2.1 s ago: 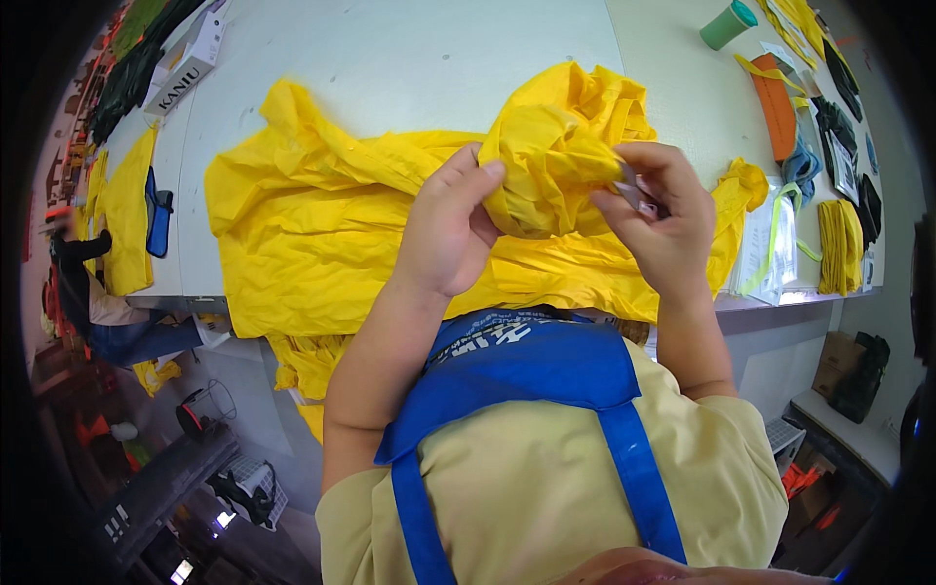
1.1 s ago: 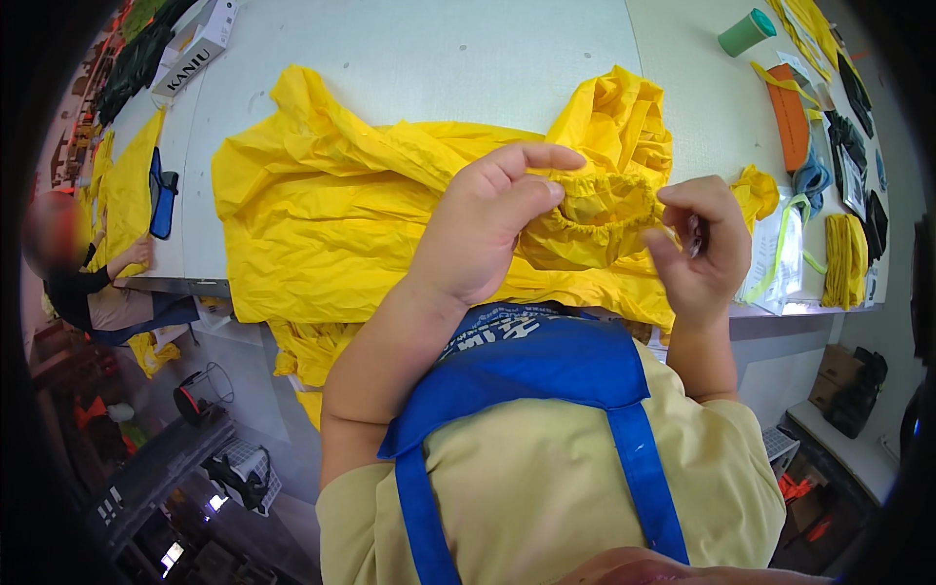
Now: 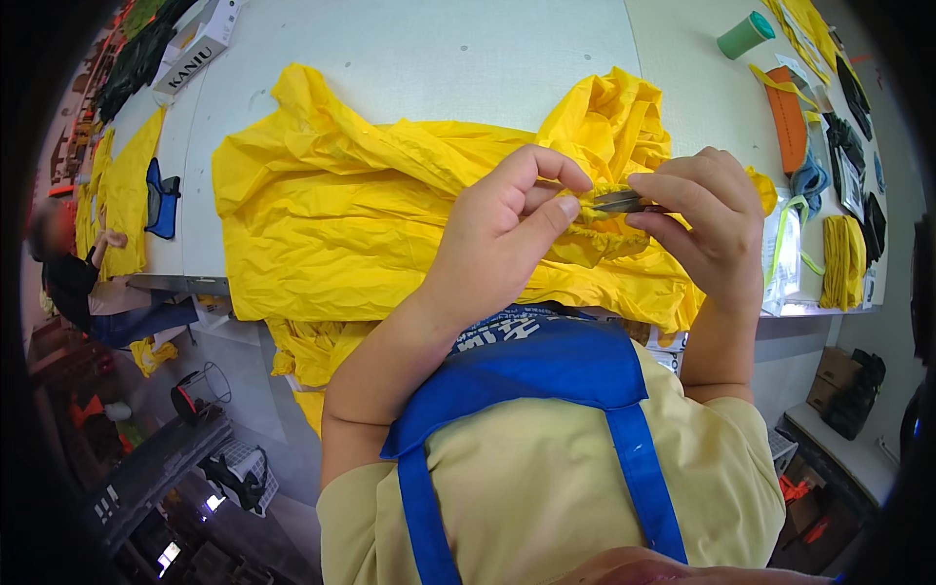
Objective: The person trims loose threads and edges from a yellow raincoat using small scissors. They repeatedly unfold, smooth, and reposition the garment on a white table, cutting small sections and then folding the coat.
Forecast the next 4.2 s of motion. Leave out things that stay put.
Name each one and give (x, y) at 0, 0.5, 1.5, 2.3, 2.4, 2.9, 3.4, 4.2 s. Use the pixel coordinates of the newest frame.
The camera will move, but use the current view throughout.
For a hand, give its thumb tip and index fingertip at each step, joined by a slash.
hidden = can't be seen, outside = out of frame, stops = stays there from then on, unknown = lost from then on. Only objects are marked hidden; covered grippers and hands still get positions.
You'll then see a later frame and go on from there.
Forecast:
yellow raincoat: (468, 212) (468, 212) (459, 205) (451, 201) (460, 202) (446, 209) (454, 171) (467, 160)
small thread scissors: (629, 203) (617, 206) (595, 197) (578, 229) (519, 271) (600, 146) (597, 151) (589, 160)
left hand: (571, 209)/(576, 189) (573, 211)/(580, 192) (550, 210)/(567, 191) (484, 141)/(481, 148) (461, 133)/(454, 133) (287, 6)/outside (414, 216)/(410, 194) (530, 241)/(529, 224)
right hand: (639, 219)/(649, 186) (631, 222)/(639, 191) (568, 241)/(555, 165) (522, 213)/(551, 212) (498, 242)/(522, 236) (603, 156)/(593, 131) (580, 162)/(578, 153) (559, 163)/(573, 170)

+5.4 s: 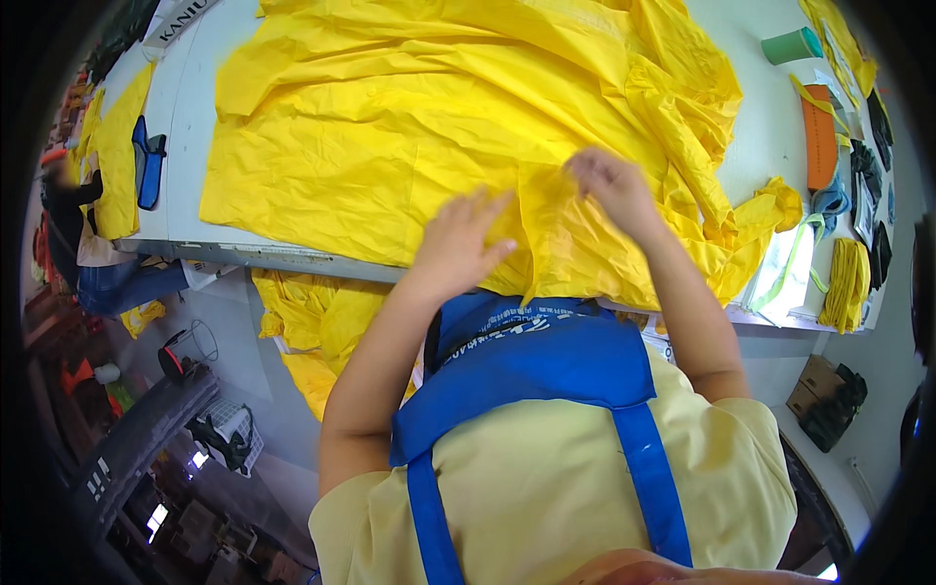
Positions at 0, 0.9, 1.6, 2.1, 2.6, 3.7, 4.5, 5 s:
yellow raincoat: (497, 124) (487, 80) (478, 124) (470, 142) (485, 146) (430, 154) (383, 148) (405, 102)
small thread scissors: (591, 175) (662, 28) (559, 84) (578, 135) (625, 199) (428, 61) (405, 38) outside
left hand: (501, 243)/(496, 216) (524, 99)/(525, 86) (457, 134)/(481, 115) (475, 171)/(497, 143) (450, 231)/(457, 183) (371, 137)/(367, 123) (363, 132)/(364, 123) (355, 125)/(363, 107)
right hand: (575, 169)/(570, 165) (656, 46)/(653, 32) (576, 102)/(565, 78) (580, 143)/(576, 126) (603, 183)/(607, 163) (434, 69)/(433, 65) (402, 42)/(397, 43) outside

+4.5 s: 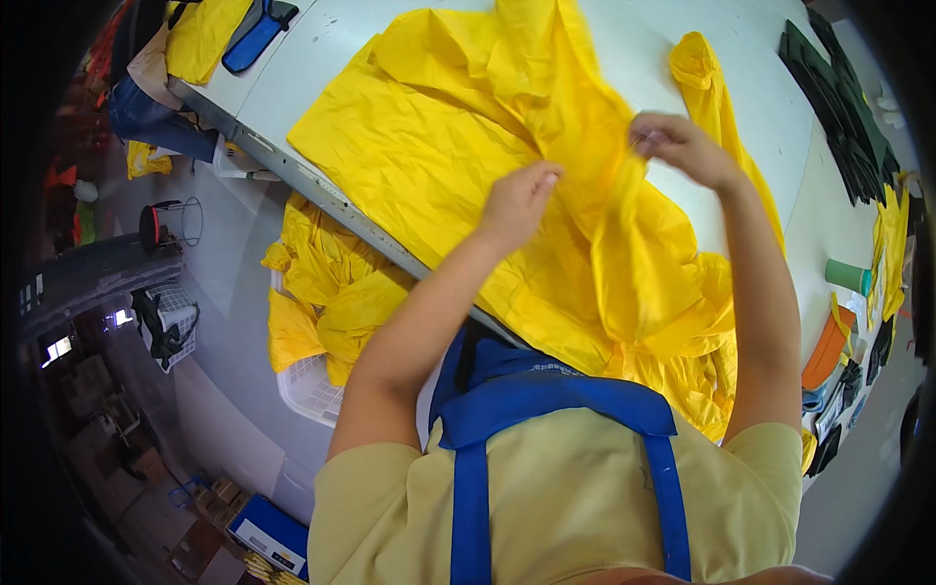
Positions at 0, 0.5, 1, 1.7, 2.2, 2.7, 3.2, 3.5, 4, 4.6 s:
yellow raincoat: (563, 212) (582, 171) (592, 163) (571, 172) (536, 185) (534, 192) (535, 196) (540, 199) (588, 217) (635, 264)
small thread scissors: (648, 140) (817, 73) (833, 63) (753, 65) (640, 99) (617, 119) (567, 196) (562, 207) (728, 182) (787, 335)
left hand: (551, 182)/(553, 172) (517, 151)/(533, 139) (524, 123)/(530, 110) (487, 105)/(497, 103) (456, 241)/(456, 234) (519, 244)/(508, 236) (535, 226)/(528, 220) (547, 233)/(547, 225) (525, 247)/(513, 233) (464, 137)/(473, 116)
right hand: (645, 144)/(636, 136) (813, 75)/(803, 62) (827, 65)/(811, 46) (740, 80)/(724, 65) (636, 120)/(624, 112) (612, 138)/(605, 134) (572, 224)/(565, 204) (573, 227)/(569, 207) (730, 192)/(725, 184) (719, 311)/(740, 296)

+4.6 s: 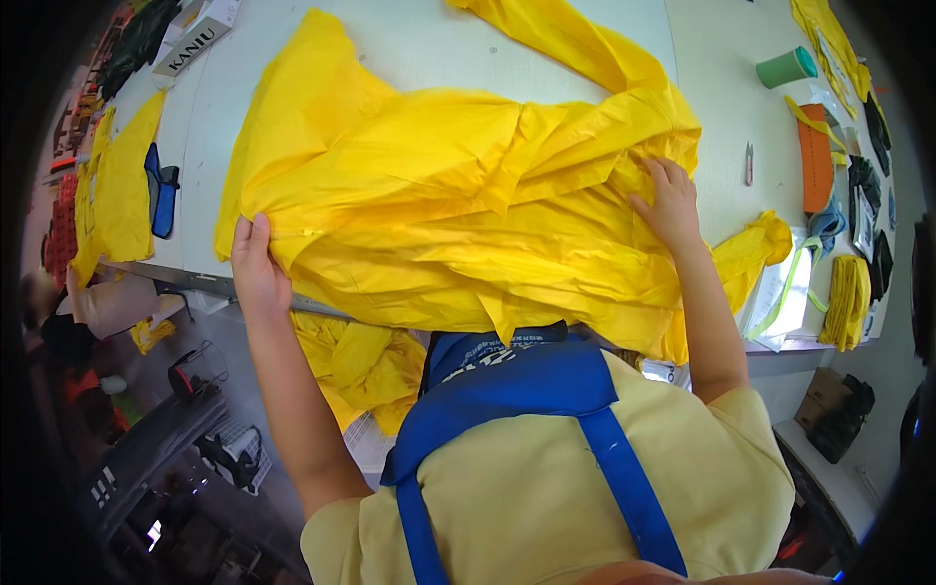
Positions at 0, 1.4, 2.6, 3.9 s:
yellow raincoat: (468, 205) (412, 219) (454, 243) (470, 226)
left hand: (259, 216)/(265, 194) (284, 236)/(279, 177) (221, 173)/(195, 138) (514, 284)/(529, 279)
right hand: (641, 187)/(652, 158) (563, 230)/(561, 214) (681, 236)/(691, 252) (554, 264)/(569, 261)

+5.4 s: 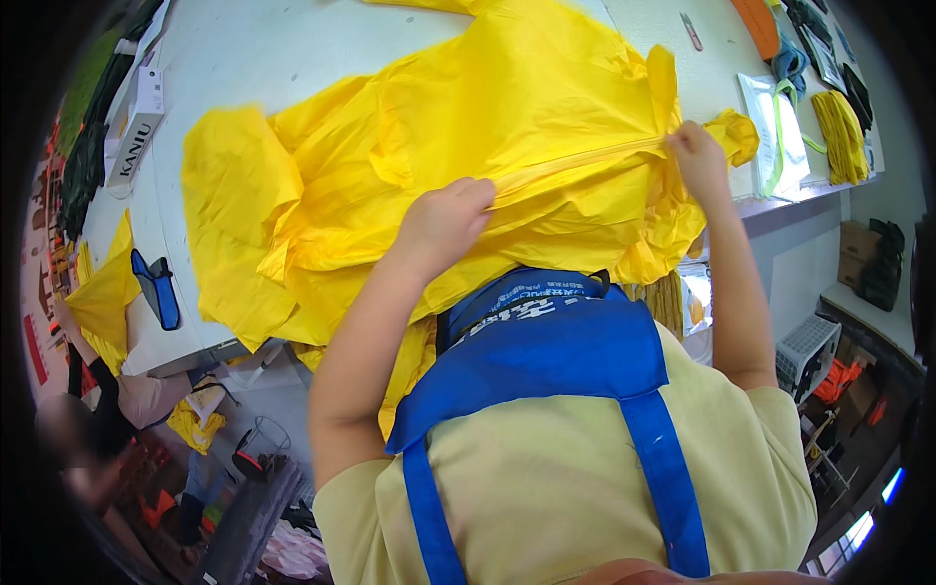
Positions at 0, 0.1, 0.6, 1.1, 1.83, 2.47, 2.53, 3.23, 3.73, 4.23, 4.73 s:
yellow raincoat: (461, 168) (461, 173) (478, 163) (509, 154) (551, 136) (561, 127) (563, 126) (576, 144) (589, 142) stops
small thread scissors: (692, 31) (692, 31) (692, 31) hidden hidden (681, 68) (699, 78) (714, 133) (719, 174) (709, 167) (725, 167)
left hand: (489, 214)/(482, 207) (485, 214)/(473, 209) (556, 177)/(560, 151) (634, 155)/(634, 153) (634, 164)/(646, 156) (642, 153)/(644, 146) (643, 151)/(642, 145) (663, 148)/(662, 137) (659, 149)/(658, 135) (659, 152)/(659, 136) (665, 163)/(664, 149)
right hand: (662, 139)/(671, 145) (678, 139)/(687, 145) (648, 143)/(655, 128) (671, 122)/(660, 128) (680, 147)/(679, 135) (677, 59)/(679, 48) (698, 68)/(696, 66) (704, 150)/(697, 154) (703, 199)/(715, 182) (696, 191)/(703, 171) (714, 191)/(722, 174)

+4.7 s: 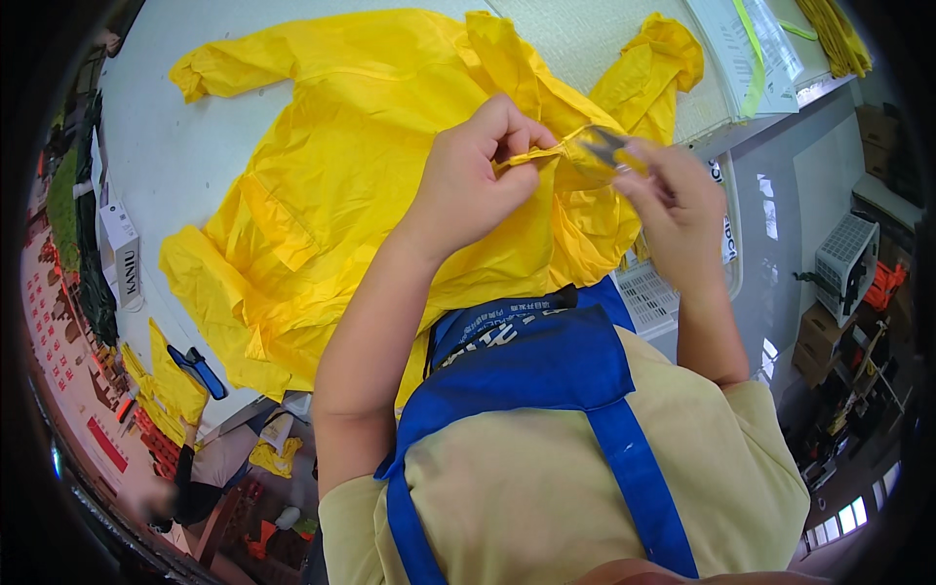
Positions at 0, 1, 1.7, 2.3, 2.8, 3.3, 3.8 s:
small thread scissors: (611, 152) (607, 112) (574, 181) (582, 187) (590, 175) (607, 23) (584, 123)
left hand: (530, 166)/(514, 155) (541, 171)/(512, 163) (533, 177)/(503, 168) (526, 199)/(540, 203) (525, 200)/(540, 205) (542, 193)/(557, 187) (558, 218)/(567, 205)
right hand: (622, 178)/(634, 145) (596, 158)/(585, 153) (589, 194)/(585, 173) (597, 199)/(594, 187) (608, 181)/(599, 175) (585, 50)/(595, 73) (562, 149)/(572, 163)

